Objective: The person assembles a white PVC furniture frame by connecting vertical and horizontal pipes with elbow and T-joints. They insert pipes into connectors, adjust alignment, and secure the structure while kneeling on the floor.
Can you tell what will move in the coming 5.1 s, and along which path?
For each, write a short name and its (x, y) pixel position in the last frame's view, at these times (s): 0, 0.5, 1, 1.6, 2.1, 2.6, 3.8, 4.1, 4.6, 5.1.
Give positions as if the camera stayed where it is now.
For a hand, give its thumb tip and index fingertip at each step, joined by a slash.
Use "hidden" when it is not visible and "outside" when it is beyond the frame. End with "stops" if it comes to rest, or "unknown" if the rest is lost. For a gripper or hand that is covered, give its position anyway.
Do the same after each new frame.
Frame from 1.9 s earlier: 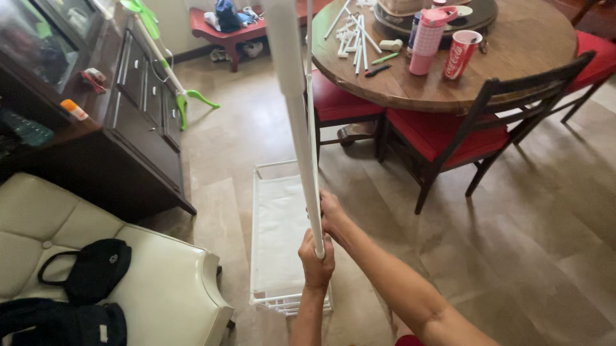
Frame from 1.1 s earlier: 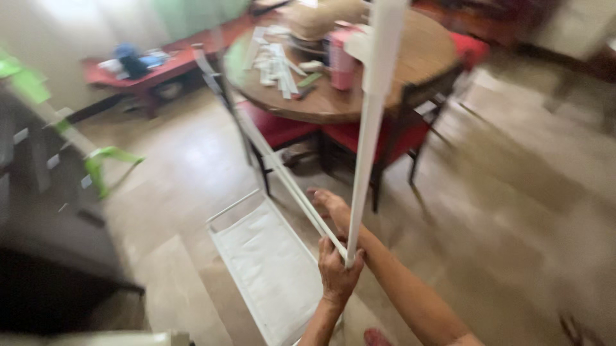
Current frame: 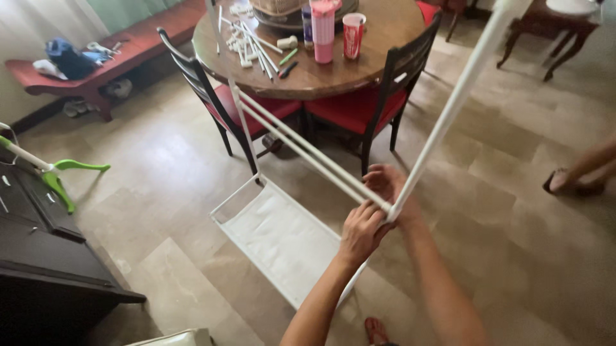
white pipe rack with fabric shelves: (303, 165) (293, 166) (289, 161) (279, 148) (267, 146) (261, 142) (260, 137) (262, 137) (250, 128) (250, 129)
left hand: (395, 225)/(387, 214) (377, 238)/(381, 218) (347, 227)/(354, 208) (217, 123)/(211, 114) (224, 94)/(230, 89) (233, 96)/(237, 100) (230, 101)/(241, 103) (231, 102)/(239, 101) (220, 89)/(226, 94) (234, 95)/(236, 98)
right hand: (390, 168)/(376, 171) (403, 223)/(401, 215) (307, 192)/(310, 181) (251, 128)/(258, 118) (233, 110)/(239, 108) (230, 109)/(233, 102) (226, 99)/(235, 106) (231, 103)/(239, 105) (228, 103)/(234, 102) (222, 95)/(230, 96)

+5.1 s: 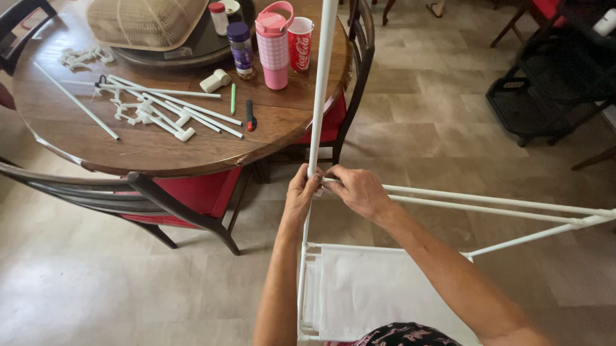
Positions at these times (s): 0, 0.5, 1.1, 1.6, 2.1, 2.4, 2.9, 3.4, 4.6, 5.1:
white pipe rack with fabric shelves: (433, 205) (432, 208) (431, 205) (439, 203) (450, 208) (441, 202) (419, 201) (427, 205) (418, 203) (420, 206)
left hand: (319, 174)/(321, 176) (323, 175)/(323, 175) (322, 178)/(322, 186) (317, 186)/(323, 190) (318, 187)/(323, 193) (307, 188)/(318, 190) (287, 174)/(309, 178) (288, 168)/(312, 176) (316, 193)/(313, 186) (320, 192)/(321, 187)
right hand: (327, 184)/(331, 179) (326, 194)/(327, 172) (329, 194)/(330, 192) (336, 190)/(330, 186) (325, 199)/(327, 186) (318, 194)/(319, 198) (314, 186)/(317, 197) (322, 199)/(324, 192) stops

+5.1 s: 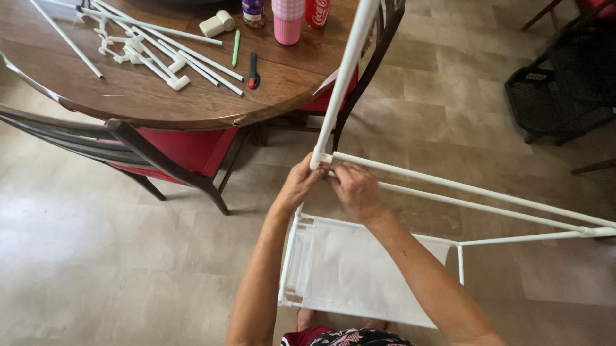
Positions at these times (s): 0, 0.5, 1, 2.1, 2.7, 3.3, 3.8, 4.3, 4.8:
left hand: (326, 168)/(328, 163) (331, 173)/(332, 160) (332, 175)/(336, 161) (312, 143)/(322, 151) (319, 148)/(329, 152) (323, 152)/(333, 156) (330, 157)/(333, 159) (319, 147)/(334, 160) (324, 148)/(338, 157)
right hand: (325, 177)/(334, 172) (333, 175)/(336, 160) (338, 184)/(338, 163) (331, 161)/(332, 151) (334, 158)/(336, 147) (331, 159)/(337, 151) (337, 163)/(337, 151) stops

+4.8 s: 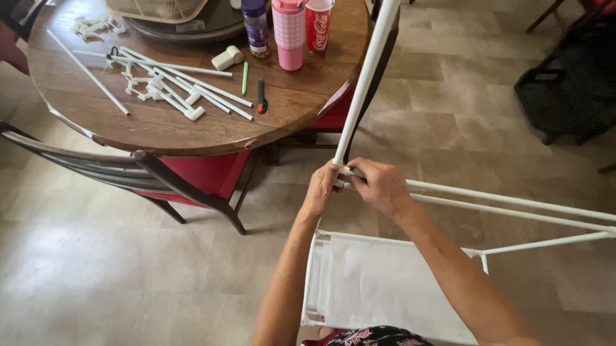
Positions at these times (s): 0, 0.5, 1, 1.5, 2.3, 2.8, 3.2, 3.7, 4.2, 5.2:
white pipe rack with fabric shelves: (452, 205) (457, 202) (459, 202) (466, 202) (476, 199) (467, 194) (466, 194) (458, 202) (471, 190) (471, 197)
left hand: (332, 163)/(346, 171) (346, 174)/(346, 176) (350, 175)/(348, 174) (344, 171)/(352, 167) (328, 155)/(333, 154) (331, 154)/(334, 160) (334, 157)/(338, 161) (325, 158)/(329, 157) (344, 167)/(319, 158) (599, 226)/(596, 216)
right hand: (349, 176)/(348, 167) (370, 196)/(367, 181) (359, 189)/(360, 183) (389, 175)/(387, 157) (362, 167)/(361, 161) (359, 167)/(359, 157) (357, 168)/(358, 158) (372, 178)/(375, 152) (596, 234)/outside (604, 210)/(601, 205)

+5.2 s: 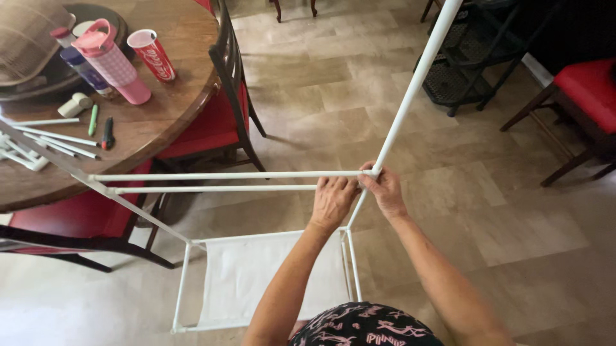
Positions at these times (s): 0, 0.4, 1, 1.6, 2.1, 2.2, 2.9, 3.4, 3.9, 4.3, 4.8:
white pipe rack with fabric shelves: (245, 189) (243, 187) (231, 187) (239, 186) (234, 184) (234, 184) (232, 182) (239, 181) (246, 183) (245, 183) (247, 178)
left hand: (360, 192)/(356, 184) (362, 188)/(357, 181) (366, 190)/(360, 182) (363, 191)/(362, 181) (361, 197)/(355, 187) (360, 197)/(355, 184) (349, 185)/(351, 170) (338, 193)/(333, 180) (336, 169)/(340, 170) (333, 171)/(336, 170) (334, 161)/(334, 158)
right hand: (362, 177)/(364, 172) (373, 181)/(367, 171) (372, 183)/(367, 182) (369, 183)/(367, 179) (367, 186)/(361, 186) (368, 185)/(362, 184) (358, 179)/(352, 176) (354, 172)/(353, 170) (351, 177)/(345, 171) (344, 174)/(341, 172) (355, 166)/(348, 156)

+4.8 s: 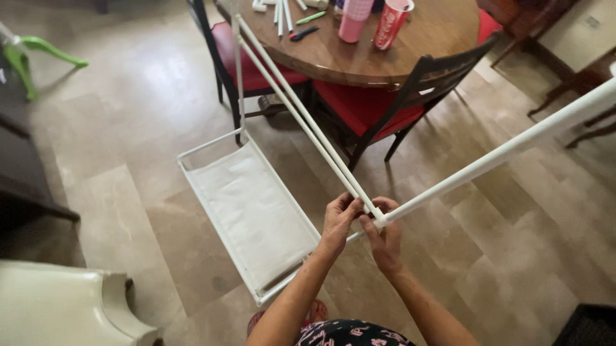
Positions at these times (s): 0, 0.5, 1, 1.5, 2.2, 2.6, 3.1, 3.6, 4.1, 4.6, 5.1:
white pipe rack with fabric shelves: (298, 120) (298, 125) (299, 120) (292, 120) (295, 120) (251, 118) (227, 146) (218, 142) (227, 132) stops
left hand: (360, 196)/(365, 196) (364, 198)/(372, 192) (364, 205)/(375, 193) (336, 256)/(327, 219) (328, 128)/(317, 110) (293, 118)/(290, 114) (231, 135)/(215, 126) (211, 129)/(211, 125) (221, 127)/(221, 125) (220, 116)/(221, 114) (221, 117)/(223, 115)
right hand: (363, 218)/(370, 206) (373, 215)/(374, 200) (373, 209)/(377, 202) (371, 192)/(373, 191) (371, 98)/(379, 106) (301, 85)/(307, 79) (215, 114)/(223, 106) (198, 120)/(201, 115) (212, 117)/(209, 108) (219, 115)/(223, 111) (221, 116)/(226, 113)

